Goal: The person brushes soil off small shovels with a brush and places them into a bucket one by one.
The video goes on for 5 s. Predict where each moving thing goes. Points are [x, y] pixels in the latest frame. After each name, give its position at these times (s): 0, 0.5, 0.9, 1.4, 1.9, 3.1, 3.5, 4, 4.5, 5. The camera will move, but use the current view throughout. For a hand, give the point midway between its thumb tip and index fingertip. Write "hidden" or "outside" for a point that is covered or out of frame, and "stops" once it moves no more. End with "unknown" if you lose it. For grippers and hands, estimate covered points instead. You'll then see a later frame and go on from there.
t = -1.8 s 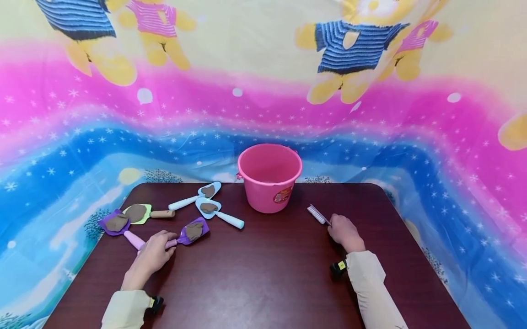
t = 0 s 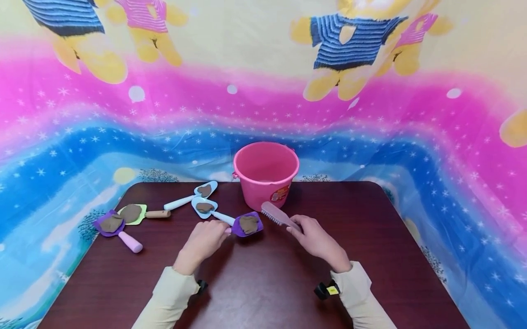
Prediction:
purple shovel with pink handle: [238, 228] [250, 221] [252, 218] [250, 221] [248, 220] [247, 218] [246, 219] [246, 219] [244, 219] [237, 216]
pale pink brush: [279, 217] [267, 212] [259, 215] [257, 216] [254, 218] [262, 215] [263, 214] [264, 214] [264, 216] [276, 210]
brown lump of soil: [249, 224] [261, 219] [267, 210] [266, 212] [263, 211] [267, 207] [266, 206] [266, 204] [265, 206] [284, 205]
left hand: [230, 234] [244, 227] [245, 223] [243, 228] [242, 228] [241, 227] [241, 225] [239, 225] [238, 225] [229, 225]
right hand: [289, 229] [275, 225] [267, 228] [265, 231] [263, 234] [271, 232] [272, 231] [274, 232] [275, 234] [286, 227]

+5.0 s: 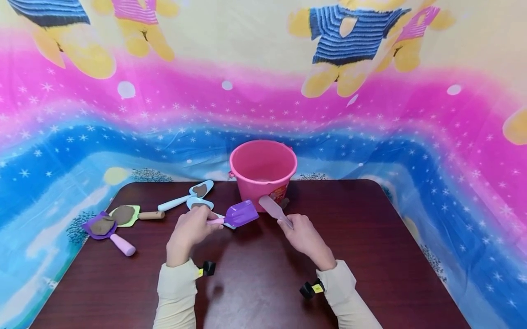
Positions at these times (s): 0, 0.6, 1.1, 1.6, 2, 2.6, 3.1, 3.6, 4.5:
purple shovel with pink handle: [233, 218] [242, 219] stops
pale pink brush: [274, 210] [264, 212] [254, 219] [259, 216] [266, 212] [271, 208] [257, 215] [254, 219] [259, 215]
left hand: [225, 227] [234, 228] [238, 230] [239, 230] [237, 228] [234, 226] [238, 229] stops
right hand: [284, 228] [274, 232] [264, 238] [270, 236] [275, 232] [280, 228] [267, 235] [264, 239] [271, 238]

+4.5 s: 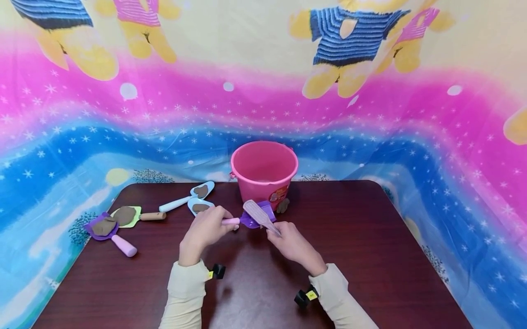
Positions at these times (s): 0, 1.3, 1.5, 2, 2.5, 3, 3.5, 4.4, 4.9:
pale pink brush: [260, 216] [264, 214] [260, 217] [261, 218] [266, 214] [273, 210] [264, 214] [265, 215] [274, 211]
right hand: [272, 238] [278, 237] [273, 239] [275, 240] [280, 237] [287, 234] [280, 238] [280, 239] [288, 234]

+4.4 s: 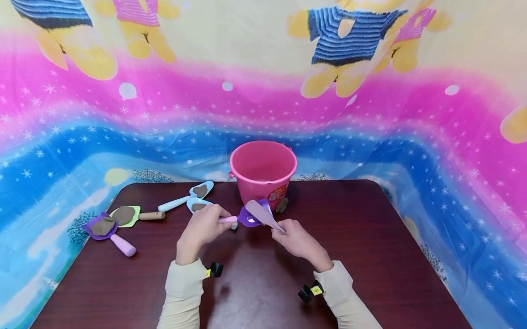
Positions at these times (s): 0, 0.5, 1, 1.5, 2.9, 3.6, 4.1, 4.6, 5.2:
purple shovel with pink handle: [245, 218] [243, 216] [244, 219] [245, 216] [256, 215] [255, 210] [254, 208] stops
pale pink brush: [263, 215] [273, 210] [280, 205] [282, 204] [276, 206] [267, 210] [270, 206] [276, 203] [284, 200]
left hand: [238, 225] [235, 223] [232, 226] [235, 225] [249, 230] [252, 222] [250, 220] [248, 218] [247, 216]
right hand: [279, 238] [287, 233] [293, 229] [295, 228] [290, 230] [281, 234] [283, 231] [288, 227] [294, 224]

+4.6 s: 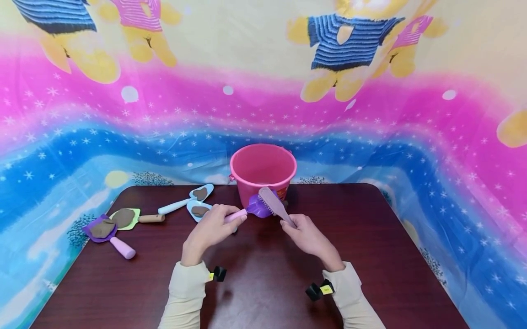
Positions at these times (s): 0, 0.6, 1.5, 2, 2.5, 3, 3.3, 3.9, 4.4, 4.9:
pale pink brush: [276, 206] [284, 202] [289, 198] [271, 206] [269, 207] [267, 210] [274, 205] [284, 202] [282, 201] [278, 202]
right hand: [288, 230] [294, 226] [299, 222] [283, 231] [283, 232] [279, 234] [285, 229] [293, 226] [292, 226] [289, 227]

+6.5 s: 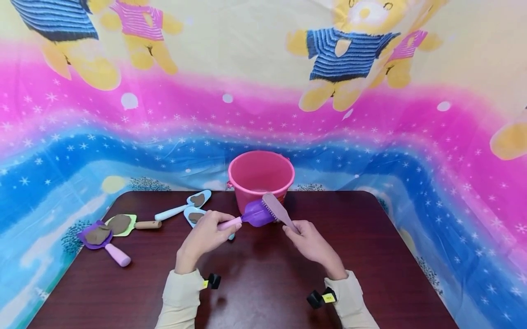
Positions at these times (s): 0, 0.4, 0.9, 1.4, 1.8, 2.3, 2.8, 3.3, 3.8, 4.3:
purple shovel with pink handle: [249, 217] [247, 216] [246, 215] [245, 206] [246, 196] [243, 187] [247, 178] [250, 178] [251, 179] [251, 183]
pale pink brush: [279, 211] [284, 209] [289, 208] [289, 218] [296, 226] stops
left hand: [244, 226] [241, 225] [240, 226] [238, 219] [239, 210] [236, 200] [240, 189] [246, 180] [249, 177] [251, 178]
right hand: [290, 236] [294, 233] [298, 231] [302, 239] [310, 245] stops

